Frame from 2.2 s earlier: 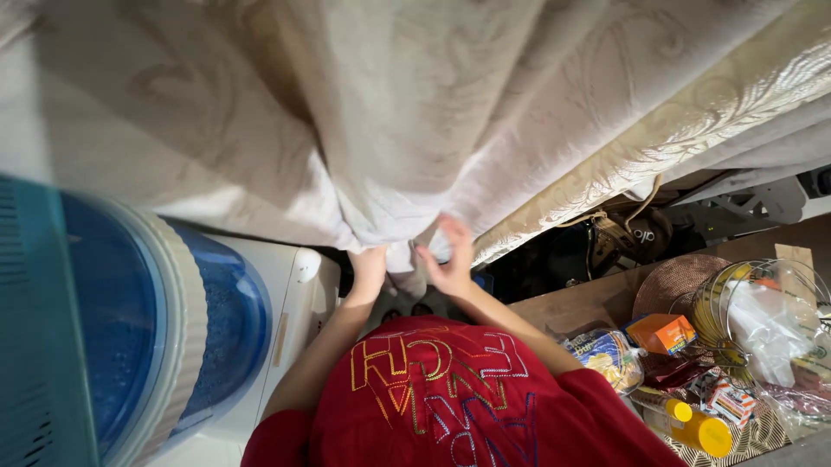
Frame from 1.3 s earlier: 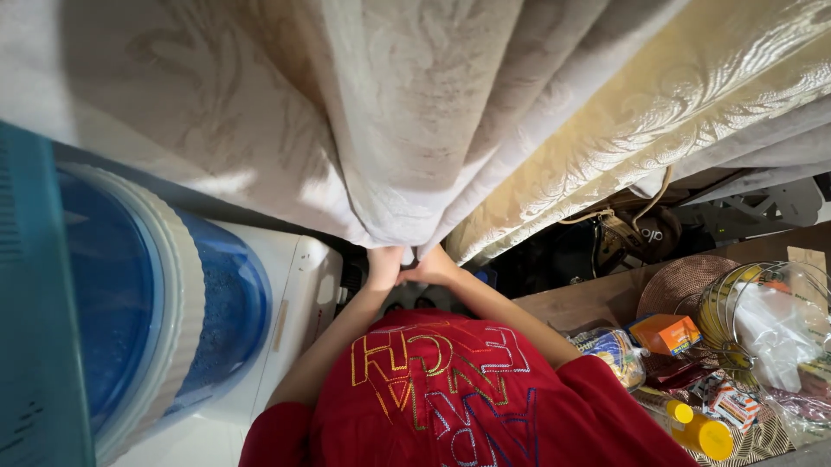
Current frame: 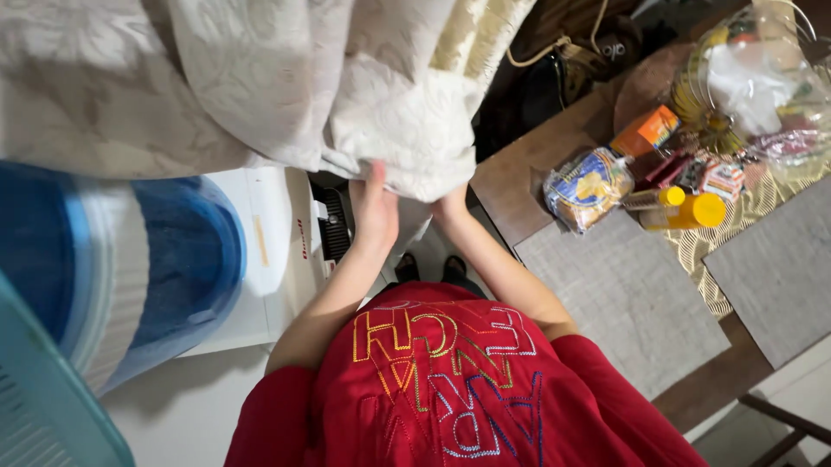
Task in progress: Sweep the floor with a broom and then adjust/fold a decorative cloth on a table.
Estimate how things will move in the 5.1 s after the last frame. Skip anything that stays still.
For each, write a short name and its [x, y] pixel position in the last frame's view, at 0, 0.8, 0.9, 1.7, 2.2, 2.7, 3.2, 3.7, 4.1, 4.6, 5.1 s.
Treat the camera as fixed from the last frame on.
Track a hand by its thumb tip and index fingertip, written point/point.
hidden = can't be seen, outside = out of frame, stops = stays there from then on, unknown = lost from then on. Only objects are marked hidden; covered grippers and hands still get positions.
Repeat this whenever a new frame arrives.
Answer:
light grey patterned curtain: [292, 97] [380, 87] [387, 87] [467, 114] [454, 120] [461, 94] [472, 78] [452, 99] [445, 113] [437, 124] [426, 131]
left hand: [373, 165]/[379, 141] [458, 187]/[452, 174] [475, 191]/[464, 171] [476, 177]/[499, 168] [595, 215]/[573, 138] [580, 160]/[574, 128] [587, 133]/[600, 106] [549, 153]/[544, 102] [536, 166]/[532, 134] [556, 165]/[563, 115] [545, 173]/[566, 131]
right hand: [451, 147]/[451, 132] [471, 239]/[510, 156] [451, 241]/[481, 174] [620, 148]/[633, 156] [600, 156]/[612, 145] [625, 84]/[633, 68] [652, 60]/[652, 38] [605, 76]/[605, 66] [605, 100]/[617, 67] [565, 136]/[575, 110] [547, 166]/[564, 135]

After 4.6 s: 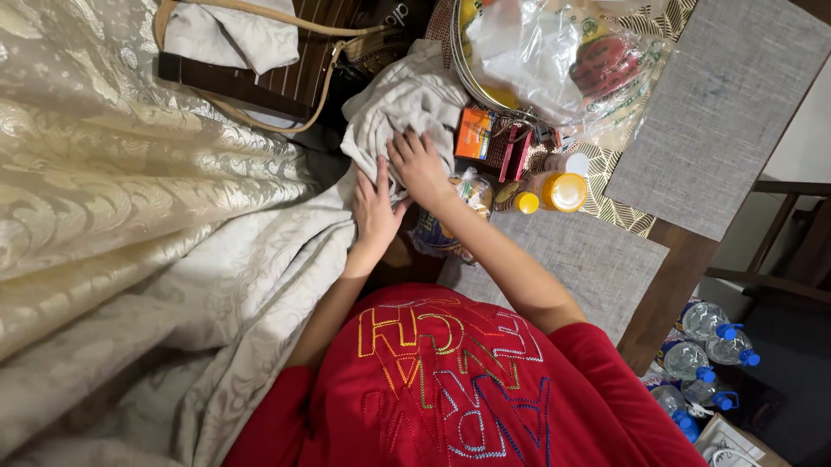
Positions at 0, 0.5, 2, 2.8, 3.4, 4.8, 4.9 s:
light grey patterned curtain: [266, 272] [265, 274] [276, 298] [285, 299] [273, 304] [273, 452] [273, 452]
left hand: [411, 200]/[380, 156] [408, 208]/[396, 164] [421, 225]/[403, 184] [426, 232]/[407, 198] [413, 241]/[384, 205] [419, 394]/[418, 394] [424, 406]/[426, 409]
right hand: [399, 167]/[389, 138] [407, 194]/[402, 156] [425, 187]/[420, 159] [407, 220]/[401, 198] [402, 231]/[382, 204] [413, 391]/[416, 393] [417, 418]/[421, 410]

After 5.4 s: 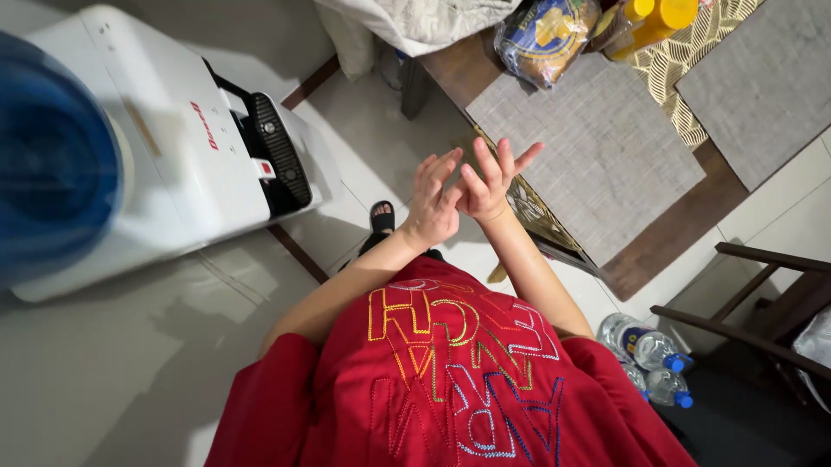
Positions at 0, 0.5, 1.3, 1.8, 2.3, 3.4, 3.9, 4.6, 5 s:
light grey patterned curtain: [409, 18] [409, 18] [409, 18] outside outside outside outside outside outside
left hand: [456, 193]/[468, 173] [457, 184]/[468, 163] [388, 81]/[374, 86] [425, 31]/[406, 17] outside outside outside outside outside
right hand: [453, 179]/[463, 164] [464, 163]/[468, 156] [403, 40]/outside [409, 55]/outside [386, 8]/outside outside outside outside outside

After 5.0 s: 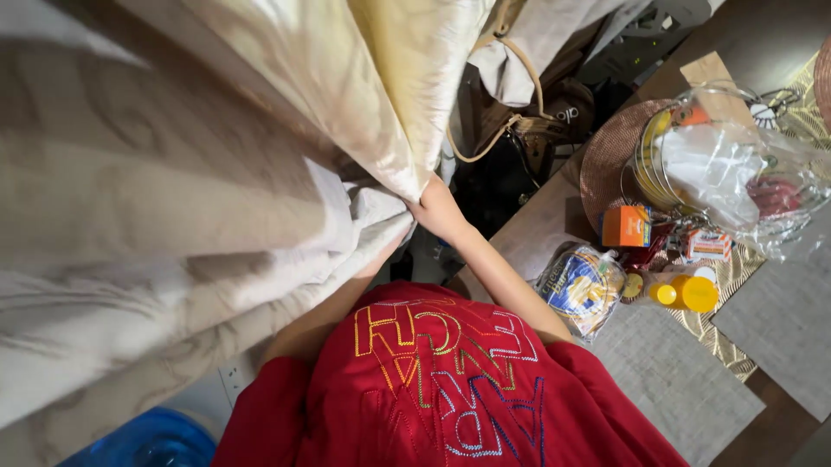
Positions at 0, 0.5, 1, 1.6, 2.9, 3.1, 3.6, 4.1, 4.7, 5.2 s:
light grey patterned curtain: [221, 246] [208, 263] [189, 273] [207, 260] [235, 238] [223, 265] [274, 280] [337, 263] [445, 175] [474, 161]
shiny gold damask curtain: [377, 78] [351, 90] [354, 105] [347, 96] [321, 100] [319, 118] [330, 136] [354, 131] [351, 108] [388, 106]
left hand: [408, 187]/[403, 176] [398, 196]/[389, 183] [364, 203]/[357, 193] [408, 215]/[405, 200] [386, 183]/[405, 151] [410, 227]/[410, 192] [475, 220]/[473, 189] [543, 191]/[538, 161] [558, 181]/[563, 171] [585, 211]/[613, 125]
right hand: [403, 192]/[396, 169] [414, 181]/[438, 148] [485, 142]/[486, 131] [395, 209]/[384, 193] [467, 173]/[468, 164] [483, 161]/[469, 152] [494, 156]/[496, 145] [532, 213]/[608, 170] [620, 157]/[630, 156] [664, 142]/[680, 134]

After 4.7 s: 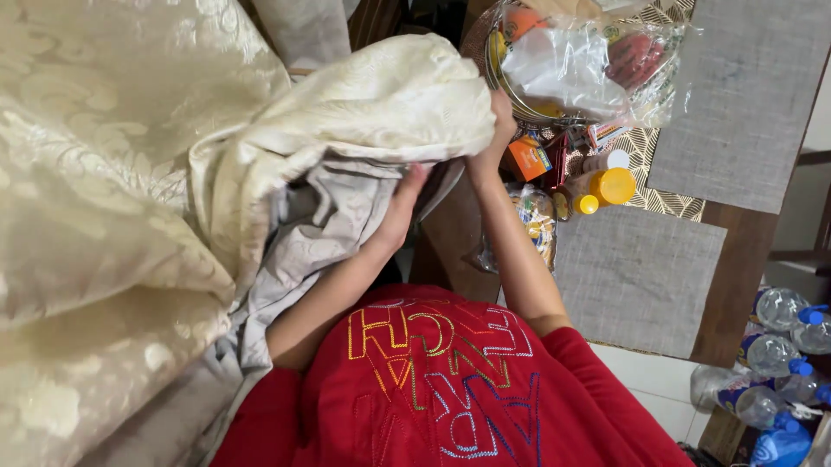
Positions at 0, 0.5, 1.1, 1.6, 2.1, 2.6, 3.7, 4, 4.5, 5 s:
light grey patterned curtain: [292, 259] [262, 304] [313, 300] [312, 304] [323, 293] [311, 307] [335, 314] [341, 323] [339, 324] [336, 329]
shiny gold damask curtain: [195, 208] [224, 181] [242, 202] [249, 201] [254, 198] [251, 199] [272, 217] [276, 222] stops
left hand: [421, 170]/[425, 148] [457, 189]/[418, 108] [452, 179]/[441, 135] [462, 172]/[463, 140] [473, 192]/[459, 157] [466, 204]/[456, 167] [468, 211]/[461, 179] [482, 205]/[474, 171] stops
right hand: [467, 104]/[476, 97] [490, 78]/[498, 63] [452, 164]/[444, 111] [439, 169]/[448, 139] [432, 182]/[456, 150] [440, 187]/[461, 153] [467, 195]/[470, 167] [476, 188]/[479, 160] [480, 192]/[479, 162] [481, 199]/[481, 165]

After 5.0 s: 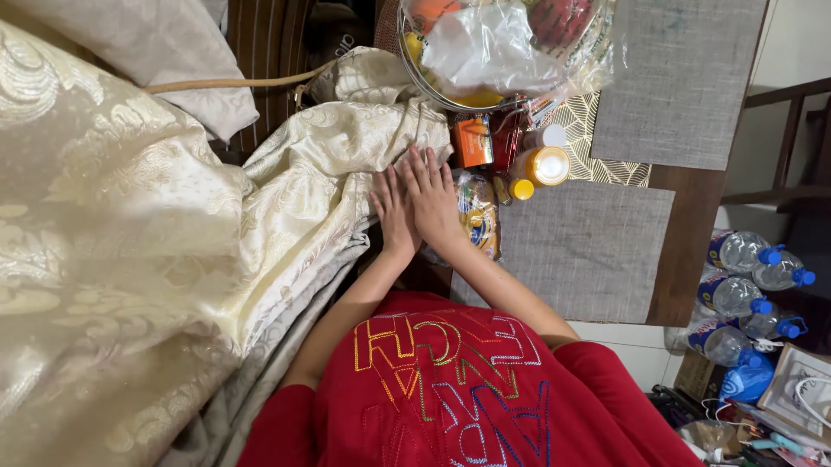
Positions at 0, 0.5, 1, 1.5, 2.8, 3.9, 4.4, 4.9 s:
light grey patterned curtain: [273, 350] [260, 363] [248, 371] [241, 388] [386, 264] [392, 264] [391, 269] [374, 296]
shiny gold damask curtain: [195, 246] [186, 254] [184, 249] [186, 239] [206, 241] [212, 243] [215, 237] [263, 225]
left hand: [424, 202]/[403, 167] [421, 217]/[400, 181] [415, 220]/[396, 185] [383, 185]/[372, 147] [402, 176]/[393, 156] [410, 192]/[402, 163] [414, 185]/[412, 149] [506, 345]/[520, 310]
right hand: [414, 193]/[408, 158] [413, 211]/[409, 174] [409, 211]/[401, 174] [395, 185]/[387, 150] [401, 201]/[397, 165] [395, 196]/[408, 157] [417, 183]/[422, 149] [495, 298]/[518, 334]

